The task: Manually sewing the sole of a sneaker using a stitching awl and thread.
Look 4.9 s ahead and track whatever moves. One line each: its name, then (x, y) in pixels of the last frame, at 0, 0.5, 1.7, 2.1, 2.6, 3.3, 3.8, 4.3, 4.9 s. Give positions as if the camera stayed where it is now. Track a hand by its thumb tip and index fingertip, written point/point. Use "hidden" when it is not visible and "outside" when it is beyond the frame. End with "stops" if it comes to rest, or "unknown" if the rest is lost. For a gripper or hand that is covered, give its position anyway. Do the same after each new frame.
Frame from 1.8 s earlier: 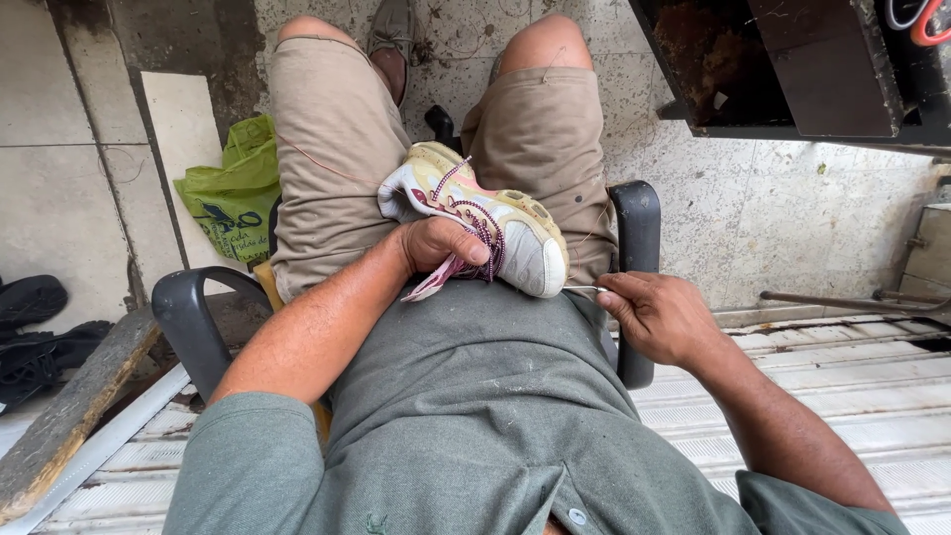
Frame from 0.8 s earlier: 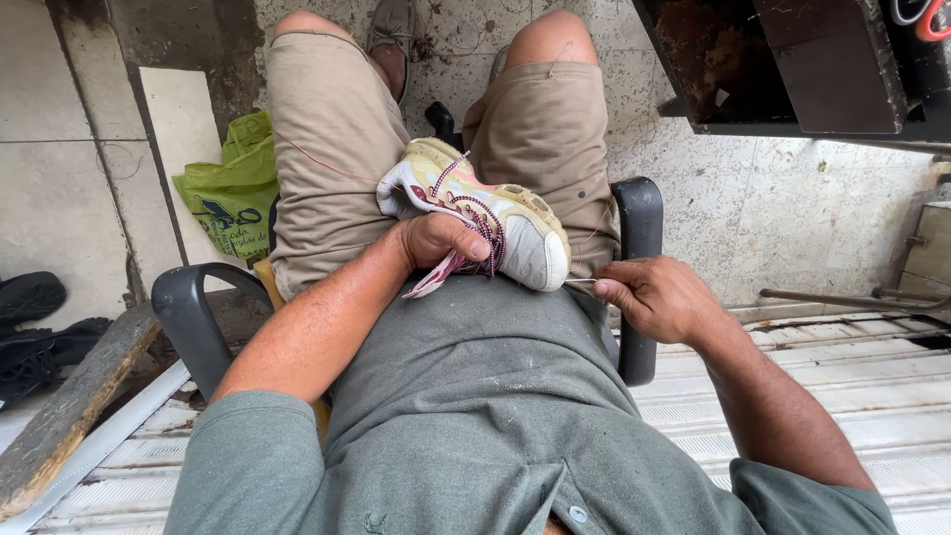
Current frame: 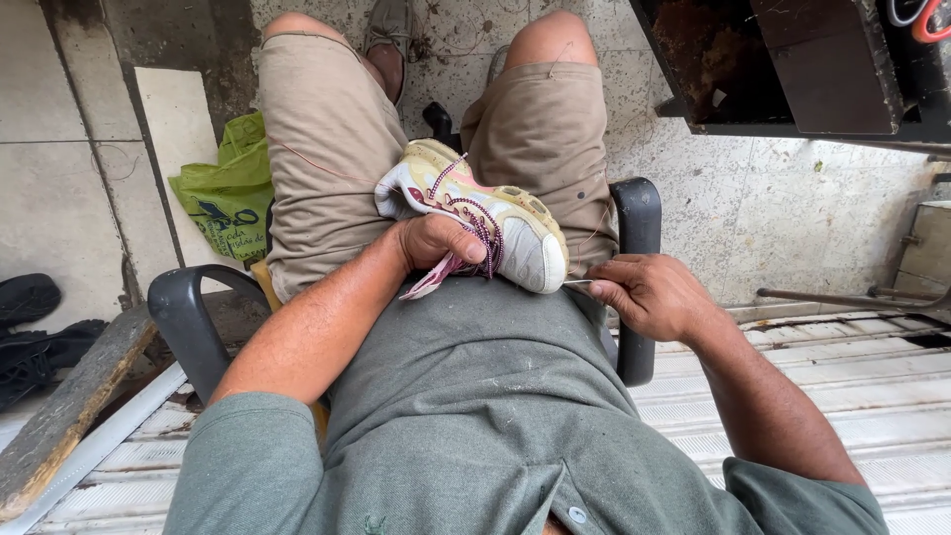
left hand: (492, 256)/(537, 222) (490, 250)/(534, 219) (505, 241)/(535, 212) (509, 238)/(536, 210) (511, 233)/(538, 207) (509, 237)/(536, 209) (506, 242)/(534, 210) (507, 239)/(534, 212) (509, 231)/(535, 205)
right hand: (593, 281)/(583, 280) (591, 281)/(583, 280) (583, 273)/(582, 275) (584, 274)/(581, 270) (583, 273)/(579, 266) (576, 283)/(581, 261) stops

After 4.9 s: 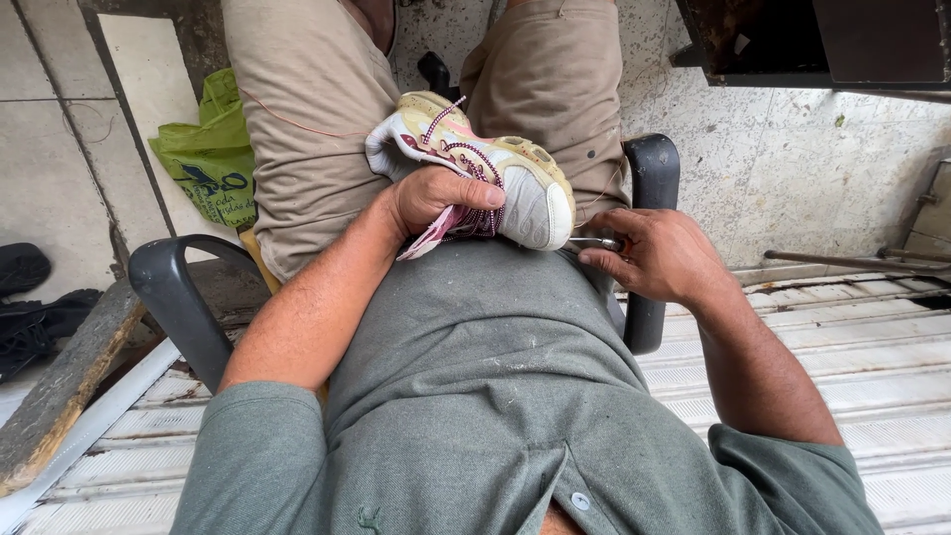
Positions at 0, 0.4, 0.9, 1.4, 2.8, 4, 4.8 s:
left hand: (515, 197)/(544, 168) (513, 201)/(543, 167) (509, 192)/(539, 160) (512, 183)/(542, 158) (513, 192)/(541, 164) (512, 199)/(542, 165) (509, 228)/(551, 183)
right hand: (582, 253)/(588, 226) (584, 255)/(589, 233) (585, 253)/(587, 233) (584, 254)/(590, 235) (583, 253)/(587, 236) (587, 255)/(582, 233) (605, 250)/(592, 245)

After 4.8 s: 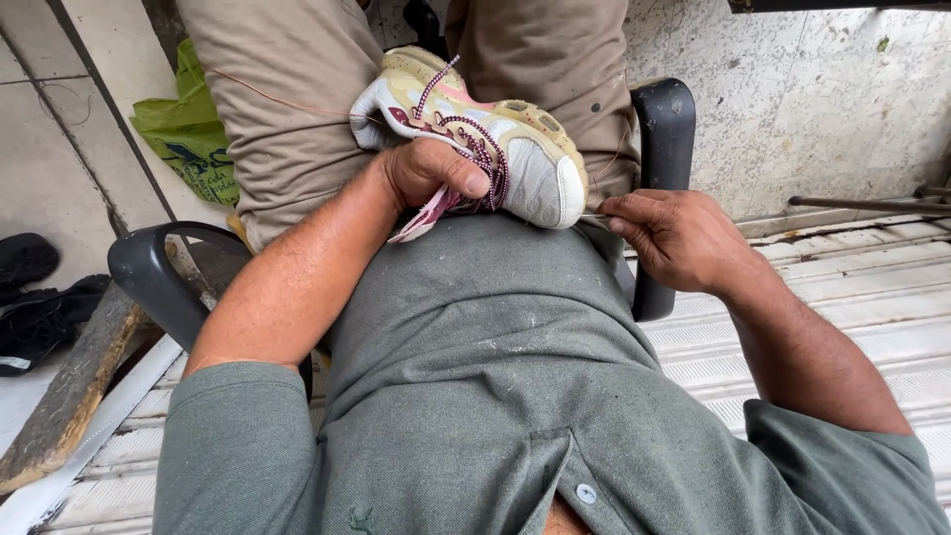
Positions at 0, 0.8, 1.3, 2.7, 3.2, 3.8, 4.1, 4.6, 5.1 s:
white and pink sneaker: (474, 141) (473, 137) (481, 38) (483, 43) (470, 52) (492, 50) (479, 46) (494, 75) (491, 76)
orange-handled stitching awl: (630, 221) (632, 214) (666, 31) (676, 37) (676, 37) (676, 37) (676, 37) (709, 75) (784, 80)
thin tan thread: (273, 100) (273, 100) (273, 100) (418, 87) (300, 66) (257, 84) stops
left hand: (501, 200)/(546, 145) (507, 177)/(552, 130) outside/(477, 73) (408, 101)/(410, 73) (178, 48)/(141, 28) (400, 87)/(431, 59) outside/(507, 29) (469, 36)/(561, 24) (496, 68)/(575, 34)
right hand: (611, 215)/(597, 211) (610, 206)/(611, 218) (613, 20)/(656, 43) (513, 110)/(498, 99) (506, 113)/(504, 108) (508, 127)/(500, 114) (626, 20)/outside (640, 70)/(675, 95) (643, 62)/(679, 91)

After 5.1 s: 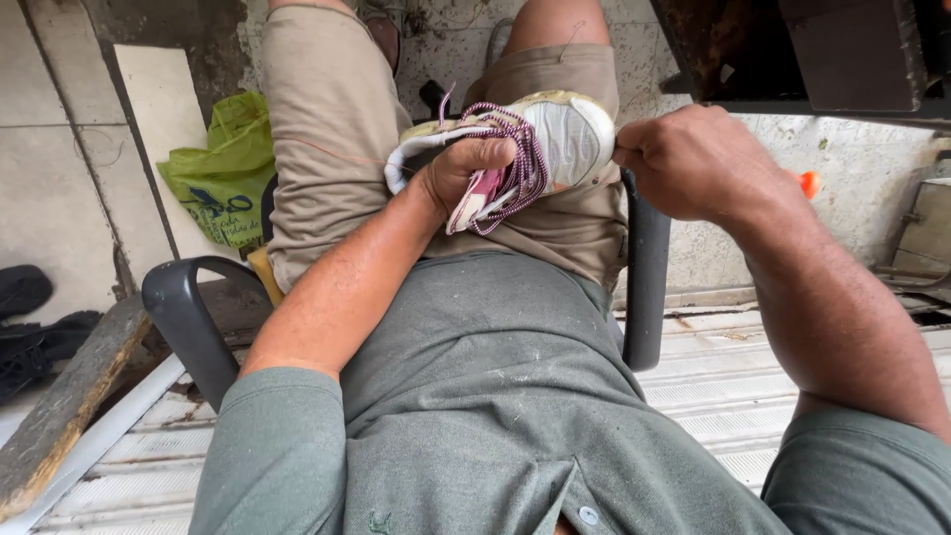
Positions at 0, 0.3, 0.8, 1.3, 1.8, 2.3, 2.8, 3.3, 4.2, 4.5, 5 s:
white and pink sneaker: (508, 152) (512, 156) (505, 144) (495, 129) (486, 119) (481, 115) (478, 118) (482, 123) (491, 123) (472, 125) (494, 118)
orange-handled stitching awl: (731, 168) (743, 170) (729, 175) (686, 143) (756, 131) (537, 248) (546, 256) stops
thin tan thread: (327, 149) (327, 149) (327, 149) (327, 149) (616, 88) (591, 89) (598, 92) (623, 84) (667, 82) (581, 73) (678, 86)
left hand: (514, 147)/(573, 125) (546, 160)/(588, 141) (542, 141)/(552, 149) (510, 89)/(516, 105) (478, 67)/(505, 83) (477, 64)/(498, 78) (470, 75)/(512, 77) (470, 71)/(512, 81) (479, 77)/(493, 92) (464, 77)/(516, 84) (475, 61)/(521, 90)
right hand: (625, 149)/(653, 172) (632, 160)/(635, 172) (634, 138)/(617, 154) (583, 138)/(592, 113) (648, 113)/(706, 112) (540, 210)/(559, 201) (635, 118)/(628, 133) (654, 99)/(700, 73) (727, 55)/(754, 48) (553, 129)/(562, 97) (869, 63)/(835, 77)

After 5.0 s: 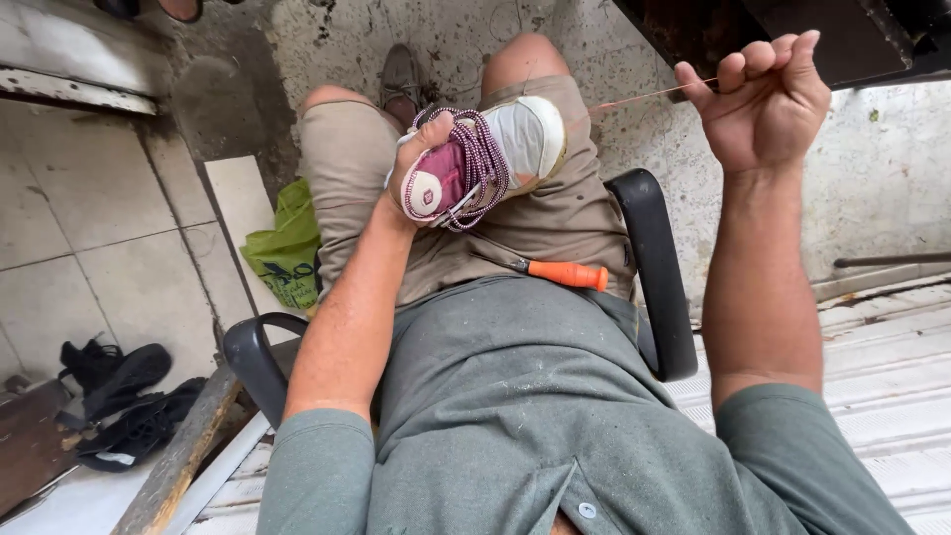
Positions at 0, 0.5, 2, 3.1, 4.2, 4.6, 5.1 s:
white and pink sneaker: (484, 158) (474, 156) (470, 158) (458, 146) (468, 148) stops
orange-handled stitching awl: (553, 272) (553, 272) (553, 272) (597, 225) (575, 202) stops
thin tan thread: (642, 97) (638, 104) (298, 275) (530, 119) stops
left hand: (446, 116)/(491, 131) (220, 231)/(195, 226) (210, 242)/(231, 275) (477, 195)/(485, 90) (483, 202)/(500, 99) stops
right hand: (814, 37)/(780, 57) (779, 61)/(754, 94) (529, 127)/(571, 118) (599, 253)/(592, 219) (590, 227)/(569, 187) stops

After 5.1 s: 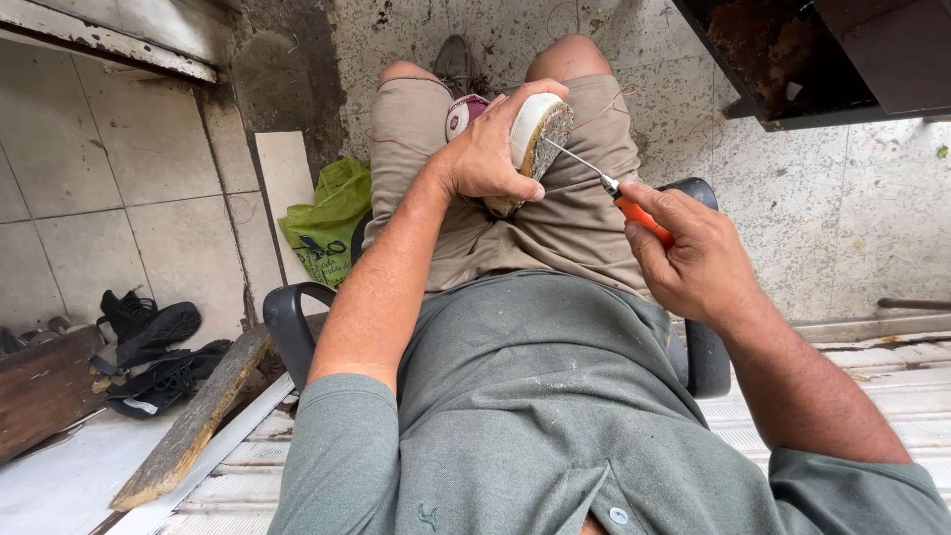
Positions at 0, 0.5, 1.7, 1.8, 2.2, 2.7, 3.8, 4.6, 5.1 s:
white and pink sneaker: (522, 143) (518, 146) (512, 169) (514, 169) (512, 167) (512, 168) (547, 202) (547, 204) (543, 195)
orange-handled stitching awl: (629, 204) (620, 212) (622, 214) (620, 211) (619, 207) (620, 208) (718, 219) (730, 231) (727, 228)
left hand: (531, 194)/(561, 94) (538, 175)/(562, 88) (527, 191)/(548, 134) (527, 192)/(549, 136) (530, 189)/(546, 133) (530, 187)/(546, 131) (520, 186)/(529, 193) (530, 159)/(564, 153) (505, 171)/(540, 163)
right hand: (636, 223)/(622, 190) (622, 233)/(616, 194) (636, 237)/(612, 208) (634, 236)/(610, 204) (632, 231)/(606, 198) (624, 231)/(606, 207) (717, 227)/(706, 209) (729, 245)/(720, 231) (723, 241)/(715, 213)

